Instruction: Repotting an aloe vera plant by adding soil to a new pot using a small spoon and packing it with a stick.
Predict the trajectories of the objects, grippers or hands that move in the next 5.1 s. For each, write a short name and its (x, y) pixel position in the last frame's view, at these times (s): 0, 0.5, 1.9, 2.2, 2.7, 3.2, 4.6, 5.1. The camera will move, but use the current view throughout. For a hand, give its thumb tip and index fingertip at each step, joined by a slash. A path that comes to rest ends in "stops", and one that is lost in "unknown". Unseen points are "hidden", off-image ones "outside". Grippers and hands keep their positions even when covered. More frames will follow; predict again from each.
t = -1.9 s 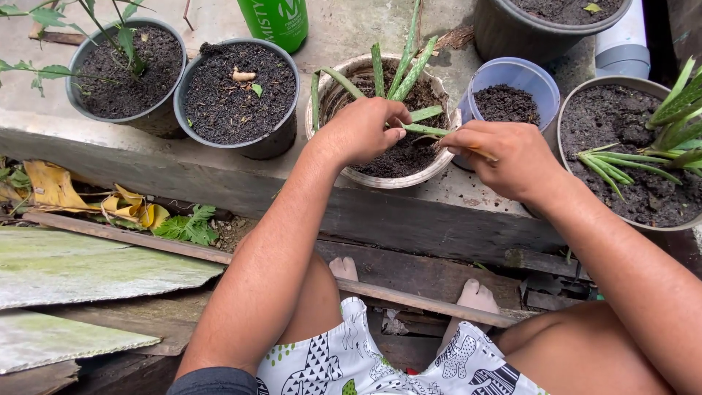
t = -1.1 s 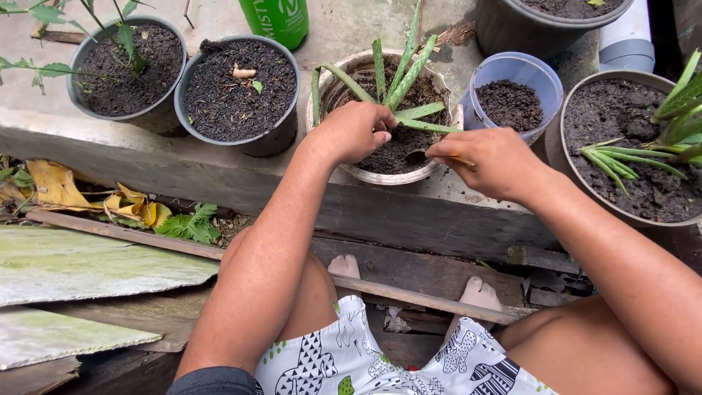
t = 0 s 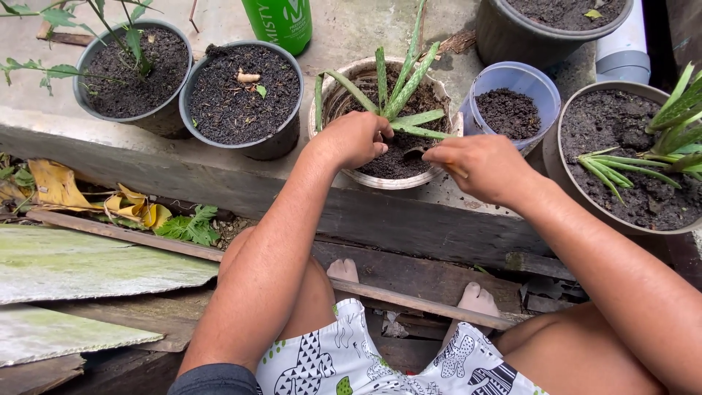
long-handled gold spoon: (437, 160) (460, 151) (453, 139) (571, 87) (538, 98) (537, 106) (564, 101) (588, 92)
left hand: (383, 148)/(388, 140) (383, 149)/(389, 140) (389, 148)/(395, 140) (432, 144)/(442, 130) (436, 147)/(445, 138) (433, 145)/(440, 135) (426, 143)/(430, 132) (422, 141)/(426, 131)
right hand: (438, 159)/(431, 161) (451, 153)/(443, 155) (464, 141)/(451, 141) (575, 82)/(558, 82) (539, 94)/(534, 89) (536, 101)/(527, 101) (562, 95)/(545, 106) (593, 86)/(574, 90)

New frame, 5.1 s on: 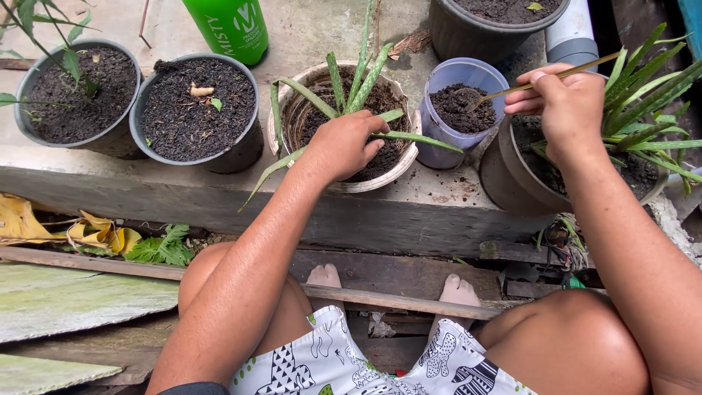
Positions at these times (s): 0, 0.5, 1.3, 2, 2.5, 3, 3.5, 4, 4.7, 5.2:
long-handled gold spoon: (532, 84) (474, 92) (391, 155) (398, 146) (393, 144) (393, 149) (395, 148) (387, 145) (394, 156) (390, 150)
left hand: (382, 143)/(385, 133) (337, 130)/(342, 122) (344, 147)/(348, 144) (364, 131)/(364, 130) (344, 147)/(345, 141) (335, 127)/(339, 124) (344, 133)/(346, 129) (344, 136)/(347, 130) (343, 148)/(346, 137) (328, 153)/(329, 145)
right hand: (535, 78)/(519, 83) (472, 87)/(459, 93) (392, 156)/(384, 153) (401, 148)/(392, 148) (395, 143)/(384, 142) (391, 150)/(382, 152) (395, 147)/(388, 148) (388, 149)/(380, 149) (397, 153)/(389, 152) (396, 151)/(386, 149)

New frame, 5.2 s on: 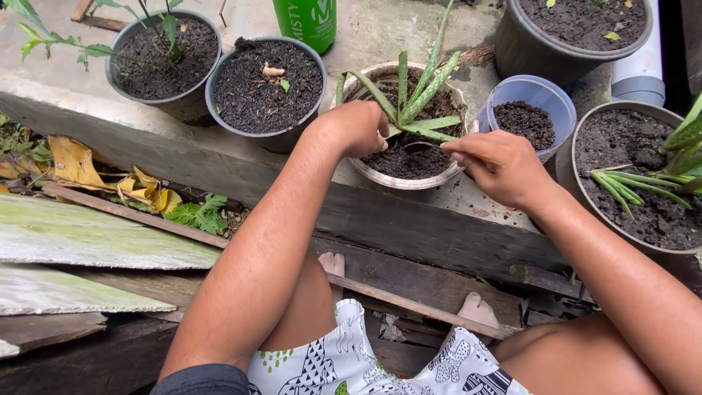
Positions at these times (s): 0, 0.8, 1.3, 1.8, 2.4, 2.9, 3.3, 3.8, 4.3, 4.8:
long-handled gold spoon: (448, 150) (449, 163) (431, 164) (443, 159) (464, 153) (451, 161) (452, 158) (437, 166) (452, 165) (457, 152)
left hand: (384, 144)/(384, 138) (385, 141)/(386, 136) (386, 144)/(388, 137) (386, 144)/(389, 138) (387, 148)/(391, 140) (385, 146)/(390, 140) (386, 147)/(392, 141) (386, 147)/(391, 141) (392, 151)/(398, 143) (412, 151)/(416, 145)
right hand: (453, 152)/(443, 149) (446, 165)/(440, 163) (435, 170)/(428, 168) (438, 163)/(432, 159) (459, 158)/(456, 157) (448, 165)/(443, 160) (445, 163)/(437, 160) (441, 172)/(435, 164) (447, 165)/(444, 162) (453, 155)/(449, 157)

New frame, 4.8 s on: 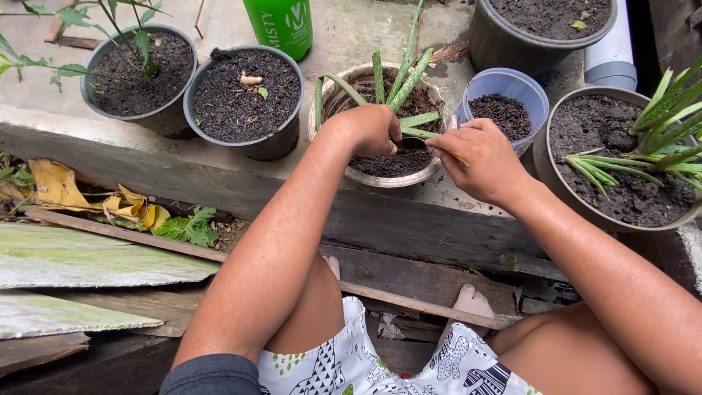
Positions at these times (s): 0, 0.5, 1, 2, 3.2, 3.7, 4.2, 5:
long-handled gold spoon: (437, 148) (421, 159) (432, 158) (572, 97) (526, 121) (551, 112) (512, 109) (552, 106)
left hand: (394, 150)/(398, 144) (381, 149)/(385, 143) (384, 151)/(388, 144) (418, 139)/(420, 134) (406, 143)/(410, 139) (420, 148)/(423, 141) (407, 143)/(411, 137) (411, 142)/(417, 136)
right hand: (433, 152)/(429, 153) (421, 160)/(416, 155) (430, 158)/(425, 156) (574, 89)/(558, 93) (516, 118)/(512, 131) (550, 109)/(527, 114) (514, 104)/(501, 111) (552, 99)/(532, 104)

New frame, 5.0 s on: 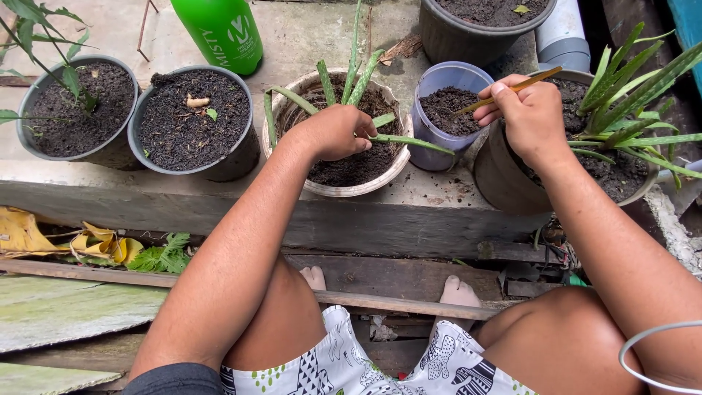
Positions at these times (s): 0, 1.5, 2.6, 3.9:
long-handled gold spoon: (499, 95) (496, 86) (373, 162) (375, 158)
left hand: (368, 146)/(374, 139) (334, 154)/(339, 147) (331, 160)/(336, 157) (309, 156)/(317, 147)
right hand: (498, 88)/(480, 95) (498, 75)/(481, 88) (375, 168)/(371, 164) (373, 167)/(365, 159)

